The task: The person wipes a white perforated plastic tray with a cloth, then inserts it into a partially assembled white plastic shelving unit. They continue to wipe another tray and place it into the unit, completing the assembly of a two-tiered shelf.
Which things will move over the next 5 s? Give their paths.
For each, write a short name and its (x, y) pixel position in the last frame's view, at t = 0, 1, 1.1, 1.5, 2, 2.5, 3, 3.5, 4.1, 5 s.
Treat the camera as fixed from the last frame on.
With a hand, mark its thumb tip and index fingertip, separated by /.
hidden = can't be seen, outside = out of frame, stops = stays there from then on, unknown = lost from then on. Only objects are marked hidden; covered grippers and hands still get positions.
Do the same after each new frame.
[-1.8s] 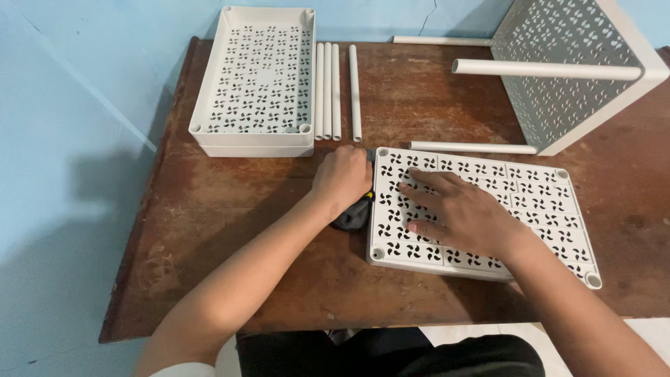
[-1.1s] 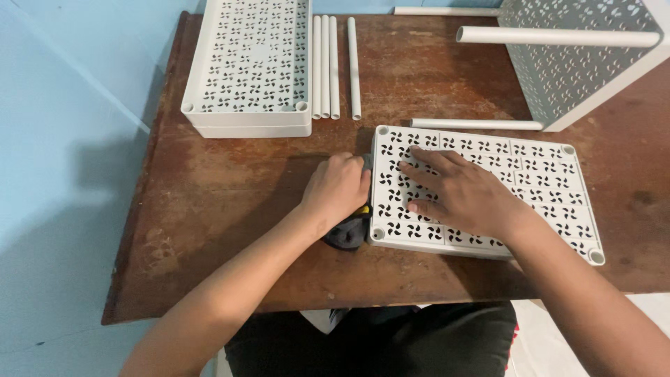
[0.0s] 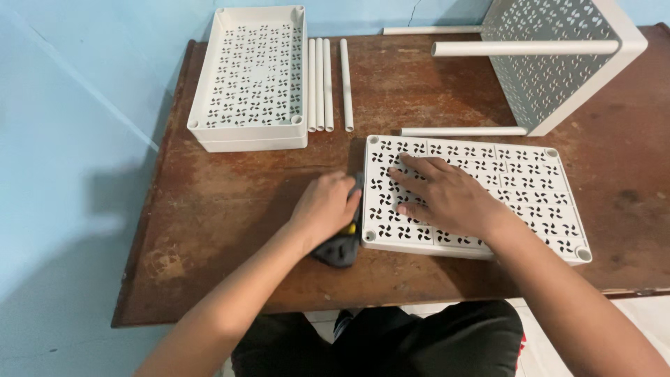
gray and yellow cloth: (341, 241) (337, 275) (357, 254) (527, 238) (630, 278) (599, 255) (589, 226) (582, 198) (579, 206) (592, 249)
left hand: (357, 195)/(348, 196) (356, 231)/(346, 228) (371, 220)/(364, 208) (528, 225)/(520, 207) (549, 273)/(579, 257) (540, 235)/(560, 200) (541, 227)/(567, 188) (543, 231)/(571, 193) (541, 231)/(567, 195) (539, 229)/(564, 191)
right hand: (396, 211)/(393, 172) (399, 211)/(396, 169) (402, 210)/(398, 168) (537, 233)/(542, 188) (642, 266)/(649, 238) (593, 233)/(601, 215) (584, 216)/(587, 209) (579, 184)/(583, 165) (576, 191)/(579, 178) (590, 233)/(591, 212)

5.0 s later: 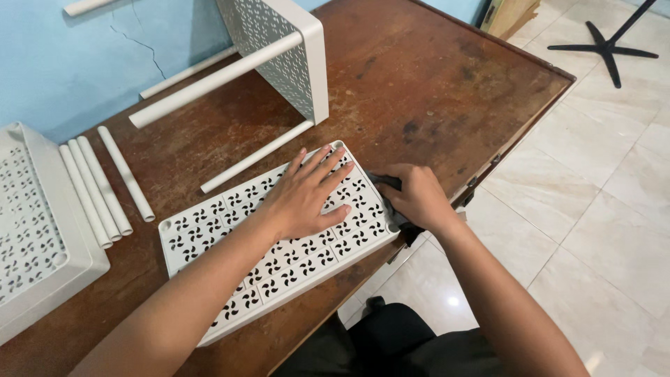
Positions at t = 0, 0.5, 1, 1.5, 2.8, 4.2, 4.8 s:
gray and yellow cloth: (390, 199) (414, 236) (414, 227) (353, 144) (155, 221) (238, 177) (280, 163)
left hand: (347, 208)/(348, 162) (348, 210)/(348, 163) (352, 211)/(347, 170) (352, 215)/(349, 178) (213, 278)/(196, 252) (221, 271)/(189, 246) (253, 264)/(235, 217)
right hand: (381, 188)/(373, 169) (403, 220)/(393, 203) (398, 203)/(390, 188) (346, 137)/(346, 131) (147, 232)/(145, 218) (253, 188)/(245, 159) (290, 166)/(283, 155)

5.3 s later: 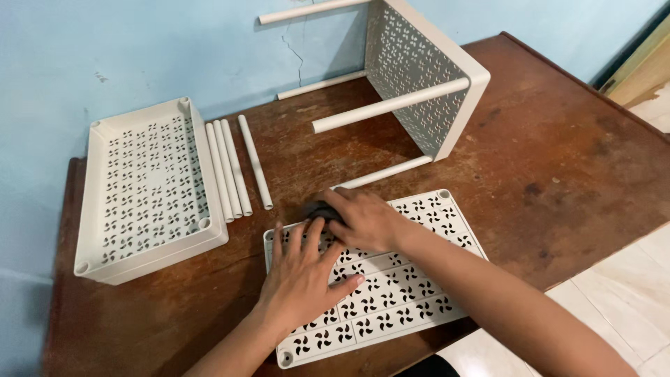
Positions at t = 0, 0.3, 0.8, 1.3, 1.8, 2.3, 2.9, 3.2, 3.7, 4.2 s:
gray and yellow cloth: (323, 213) (310, 206) (244, 251) (213, 296) (182, 303) (182, 303) (182, 303) (182, 303) (223, 257) (213, 269)
white perforated plastic tray: (375, 274) (375, 274) (375, 274) (375, 269) (377, 273) (382, 297) (372, 283) (369, 281) (341, 228) (285, 178)
left hand: (359, 280)/(337, 242) (348, 271)/(316, 228) (230, 250)/(216, 228) (207, 299)/(200, 273) (288, 283)/(268, 275) (290, 285)/(266, 262) (250, 227)/(220, 189) (309, 228)/(272, 179) (294, 254)/(287, 216) (348, 271)/(311, 210)
right hand: (329, 225)/(317, 201) (312, 209)/(325, 194) (291, 275)/(281, 223) (336, 260)/(344, 209) (330, 253)/(339, 200) (326, 265)/(345, 219) (410, 257)/(367, 209) (389, 260)/(366, 230) (362, 215)/(341, 185) (304, 153)/(295, 136)

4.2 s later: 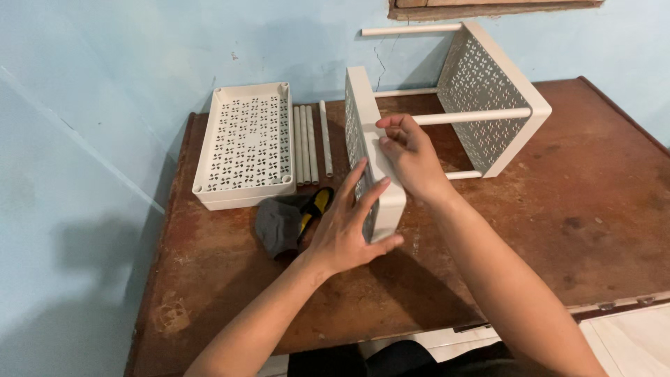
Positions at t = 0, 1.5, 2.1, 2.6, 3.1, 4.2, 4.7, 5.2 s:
white perforated plastic tray: (368, 152) (359, 113) (365, 110) (370, 113) (377, 108) (377, 113) (369, 116) (364, 116)
white shelf tray with four rods: (488, 101) (501, 113) (500, 114) (504, 120) (506, 113) (506, 113) (500, 120) (501, 127)
left hand: (395, 239)/(383, 180) (371, 187)/(344, 148) (376, 185)/(344, 147) (377, 188)/(349, 149) (364, 151)/(357, 123) (380, 163)/(360, 126) (369, 191)/(350, 149) (362, 190)/(346, 150)
right hand: (383, 140)/(379, 126) (400, 191)/(393, 178) (396, 196)/(390, 183) (396, 200)/(387, 187) (417, 140)/(417, 122) (389, 158)/(387, 149) (388, 204)/(385, 192) (381, 205)/(378, 194)

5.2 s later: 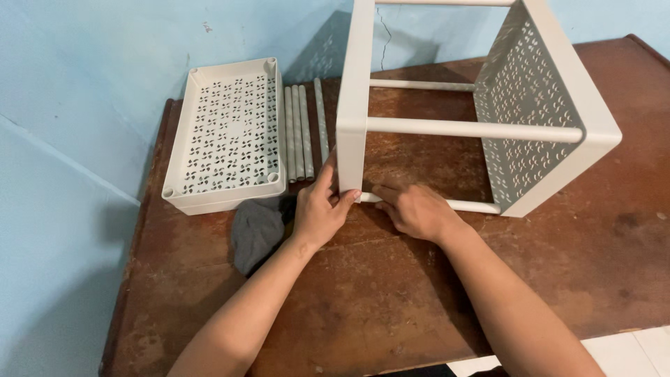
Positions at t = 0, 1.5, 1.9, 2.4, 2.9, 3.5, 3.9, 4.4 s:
white perforated plastic tray: (353, 105) (352, 74) (359, 90) (356, 85) (355, 83) (369, 85) (381, 98) (382, 116)
white shelf tray with four rods: (536, 110) (542, 105) (552, 110) (558, 103) (550, 103) (557, 105) (558, 116) (573, 127)
left hand: (358, 192)/(336, 145) (346, 181)/(336, 162) (352, 190)/(343, 178) (349, 185)/(339, 158) (344, 184)/(337, 166) (352, 187)/(343, 176) (355, 190)/(349, 180) (360, 192)/(357, 179)
right hand: (383, 207)/(379, 193) (381, 190)/(390, 171) (380, 200)/(390, 195) (395, 196)/(394, 176) (383, 190)/(407, 180) (384, 200)/(412, 199) (387, 205)/(405, 204) (403, 226)/(411, 214)

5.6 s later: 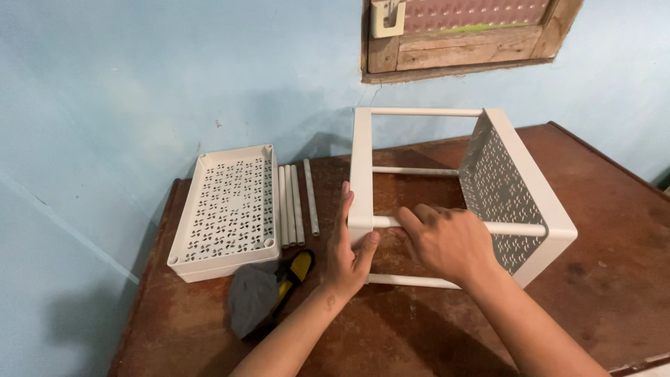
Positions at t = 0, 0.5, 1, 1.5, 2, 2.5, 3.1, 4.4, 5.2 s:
white perforated plastic tray: (361, 191) (361, 190) (359, 190) (356, 190) (356, 193) (357, 196) (355, 191) (421, 175) (510, 172)
white shelf tray with four rods: (511, 194) (508, 196) (510, 196) (508, 199) (511, 203) (512, 202) (504, 197) (542, 266) (478, 270)
left hand: (375, 233)/(352, 193) (376, 234)/(360, 199) (375, 231)/(358, 208) (377, 240)/(358, 207) (373, 238)/(358, 211) (369, 236)/(359, 214) (374, 239)/(359, 213) (452, 307)/(433, 223) (372, 218)/(380, 190)
right hand: (396, 229)/(415, 219) (392, 231)/(401, 216) (421, 233)/(439, 223) (403, 237)/(431, 224) (405, 243)/(429, 229) (421, 238)/(449, 230) (413, 245)/(451, 238) (436, 256)/(437, 242) (485, 260)/(477, 221)

